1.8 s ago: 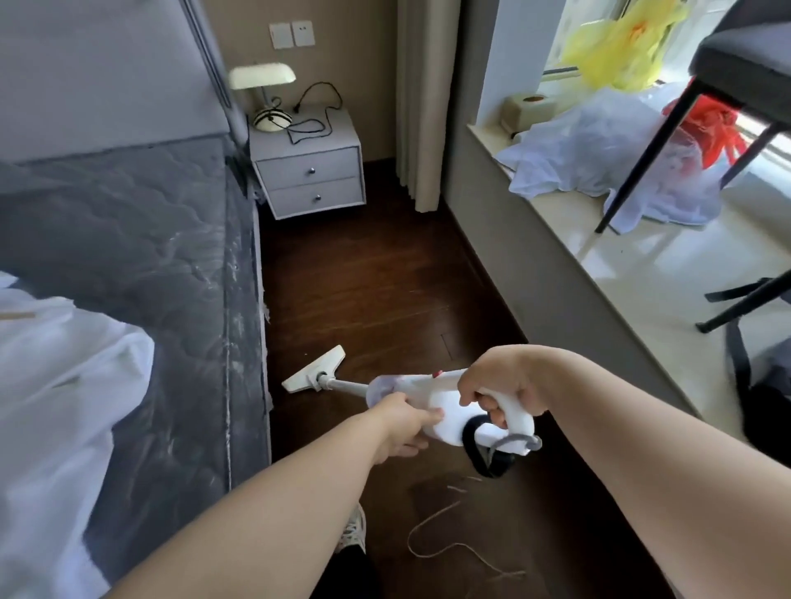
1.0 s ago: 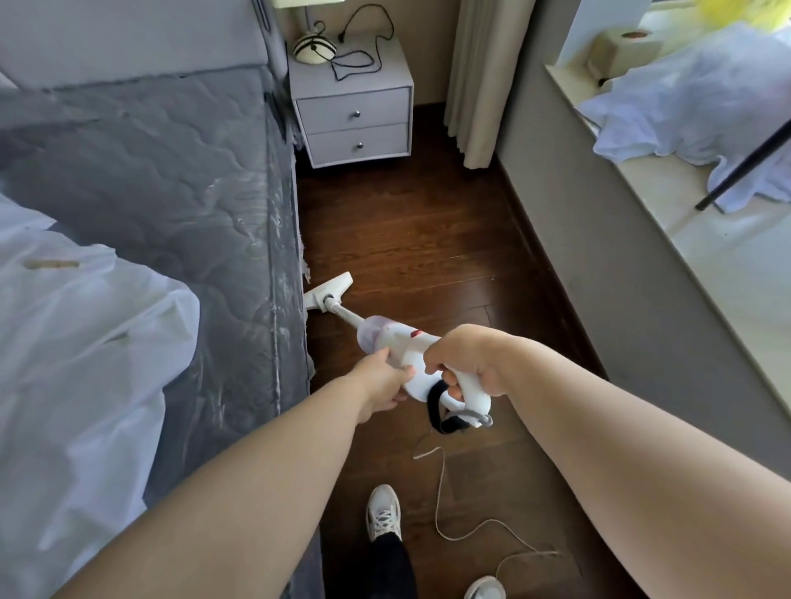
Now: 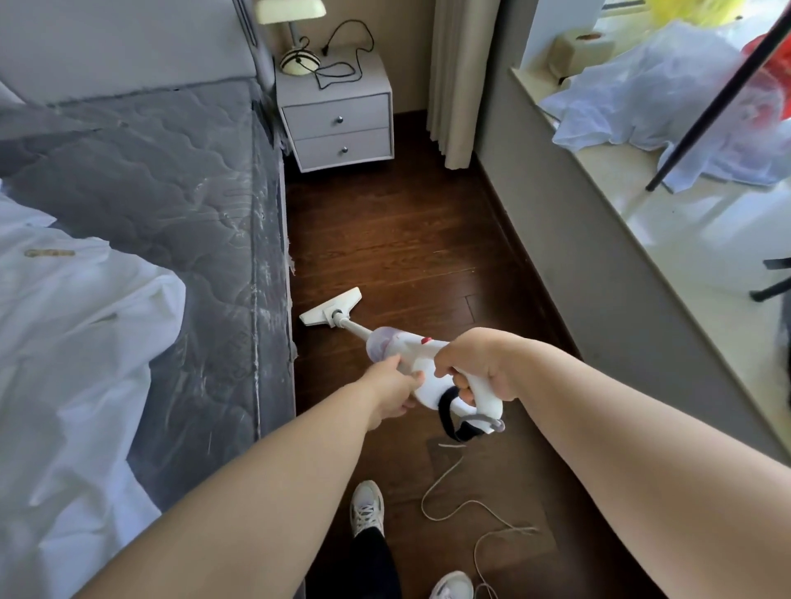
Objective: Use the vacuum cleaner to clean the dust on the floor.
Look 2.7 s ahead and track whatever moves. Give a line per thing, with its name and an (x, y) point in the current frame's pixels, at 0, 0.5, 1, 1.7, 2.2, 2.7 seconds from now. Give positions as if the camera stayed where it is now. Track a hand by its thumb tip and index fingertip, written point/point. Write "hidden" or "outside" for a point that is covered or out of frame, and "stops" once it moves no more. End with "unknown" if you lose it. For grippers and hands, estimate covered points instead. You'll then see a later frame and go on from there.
white corded stick vacuum cleaner: (408, 352) (484, 357) (556, 330) (501, 226) (531, 293) (514, 215)
left hand: (419, 367)/(406, 361) (506, 377)/(489, 368) (564, 352)/(546, 338) (500, 258)/(499, 257) (529, 315)/(533, 304) (518, 227)/(520, 229)
right hand: (440, 377)/(447, 376) (535, 381)/(553, 384) (597, 348)/(602, 361) (516, 232)/(515, 239) (548, 305)/(542, 305) (528, 215)/(524, 219)

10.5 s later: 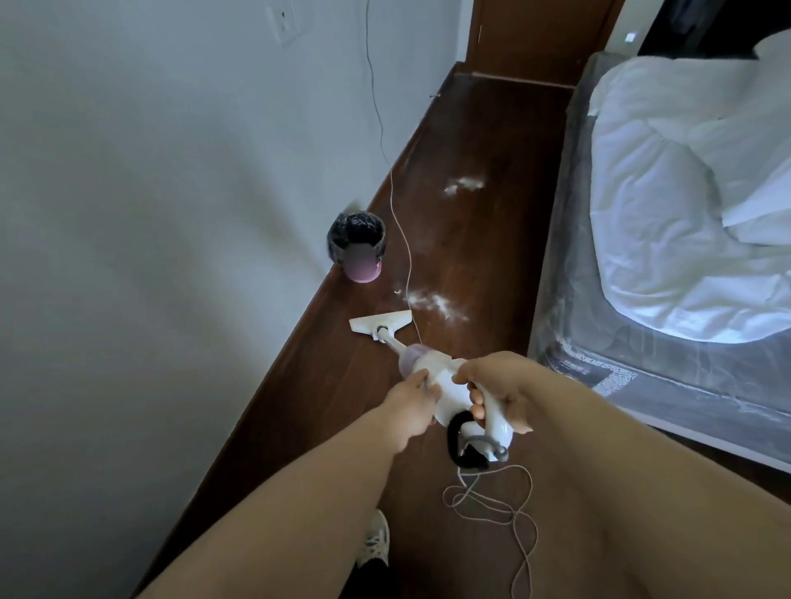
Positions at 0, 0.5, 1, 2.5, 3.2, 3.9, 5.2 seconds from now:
white corded stick vacuum cleaner: (431, 367) (387, 297) (405, 285) (486, 530) (495, 486) (467, 338) (484, 395)
right hand: (458, 381)/(455, 385) (408, 314)/(405, 318) (408, 292)/(408, 296) (537, 578)/(544, 589) (531, 519)/(525, 517) (480, 354)/(479, 357) (506, 426)/(503, 428)

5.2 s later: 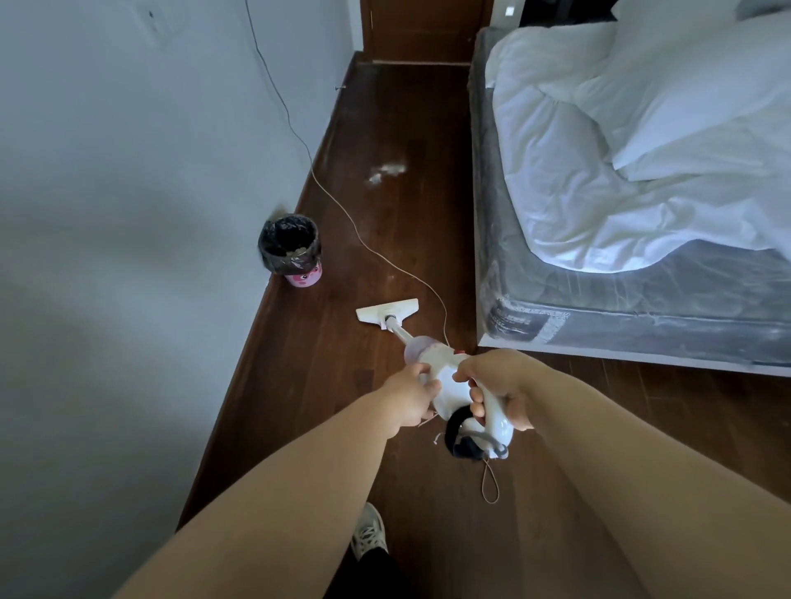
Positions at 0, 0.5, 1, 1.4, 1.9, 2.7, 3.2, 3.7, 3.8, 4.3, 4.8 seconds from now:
white corded stick vacuum cleaner: (435, 359) (485, 406) (435, 330) (403, 265) (397, 255) (498, 400) (487, 395) (431, 313) (428, 307) (481, 351) (682, 509)
left hand: (437, 382)/(427, 368) (483, 422)/(468, 404) (430, 346)/(426, 333) (400, 283)/(401, 277) (395, 276)/(395, 270) (507, 420)/(493, 400) (489, 425)/(477, 406) (432, 340)/(425, 329) (428, 336)/(421, 325) (494, 369)/(473, 361) (705, 516)/(651, 494)
right hand: (458, 381)/(457, 383) (519, 426)/(516, 425) (452, 343)/(450, 343) (409, 273)/(409, 273) (403, 264)/(404, 264) (542, 425)/(552, 430) (523, 424)/(519, 426) (452, 334)/(453, 337) (449, 327)/(451, 330) (522, 374)/(528, 373) (789, 540)/outside

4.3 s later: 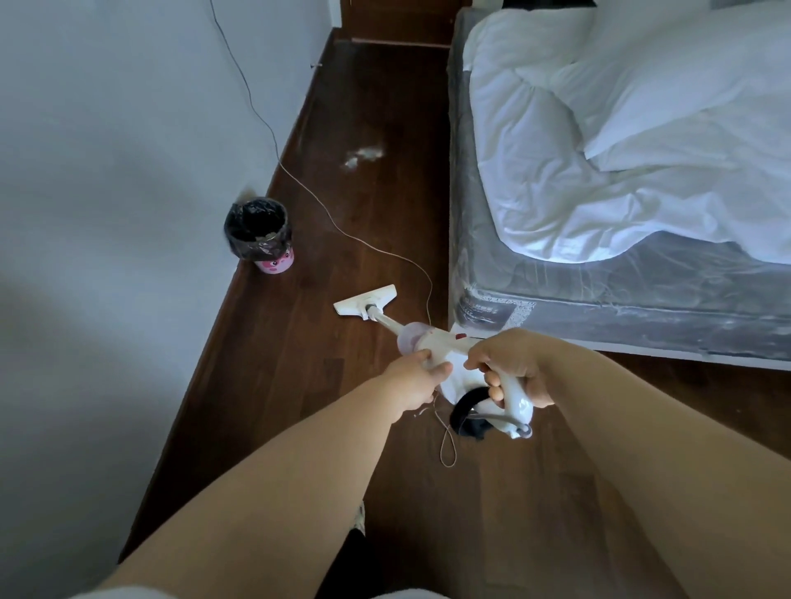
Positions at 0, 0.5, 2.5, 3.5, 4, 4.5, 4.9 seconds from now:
white corded stick vacuum cleaner: (434, 345) (622, 505) (524, 397) (574, 430) (408, 292) (404, 187) (436, 107)
left hand: (448, 363)/(430, 354) (644, 511)/(597, 488) (548, 410)/(511, 390) (576, 438)/(544, 418) (411, 313)/(400, 305) (411, 204)/(403, 201) (442, 128)/(432, 130)
right hand: (472, 368)/(477, 368) (719, 537)/(756, 560) (608, 422)/(629, 419) (647, 456)/(657, 461) (440, 302)/(436, 304) (439, 174)/(431, 171) (470, 99)/(464, 95)

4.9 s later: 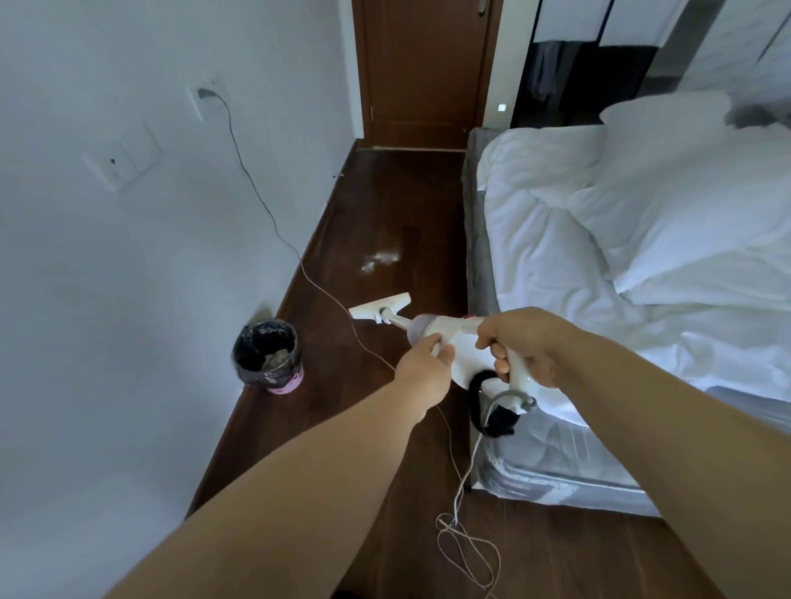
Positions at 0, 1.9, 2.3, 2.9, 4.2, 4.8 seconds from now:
white corded stick vacuum cleaner: (445, 332) (326, 244) (301, 239) (308, 262) (338, 226) (329, 188)
left hand: (453, 345)/(442, 333) (325, 267)/(328, 261) (298, 263)/(310, 252) (316, 276)/(323, 277) (341, 244)/(344, 245) (332, 208)/(336, 210)
right hand: (485, 347)/(477, 344) (338, 239)/(334, 242) (310, 233)/(304, 234) (310, 259)/(305, 253) (340, 222)/(334, 221) (326, 185)/(324, 182)

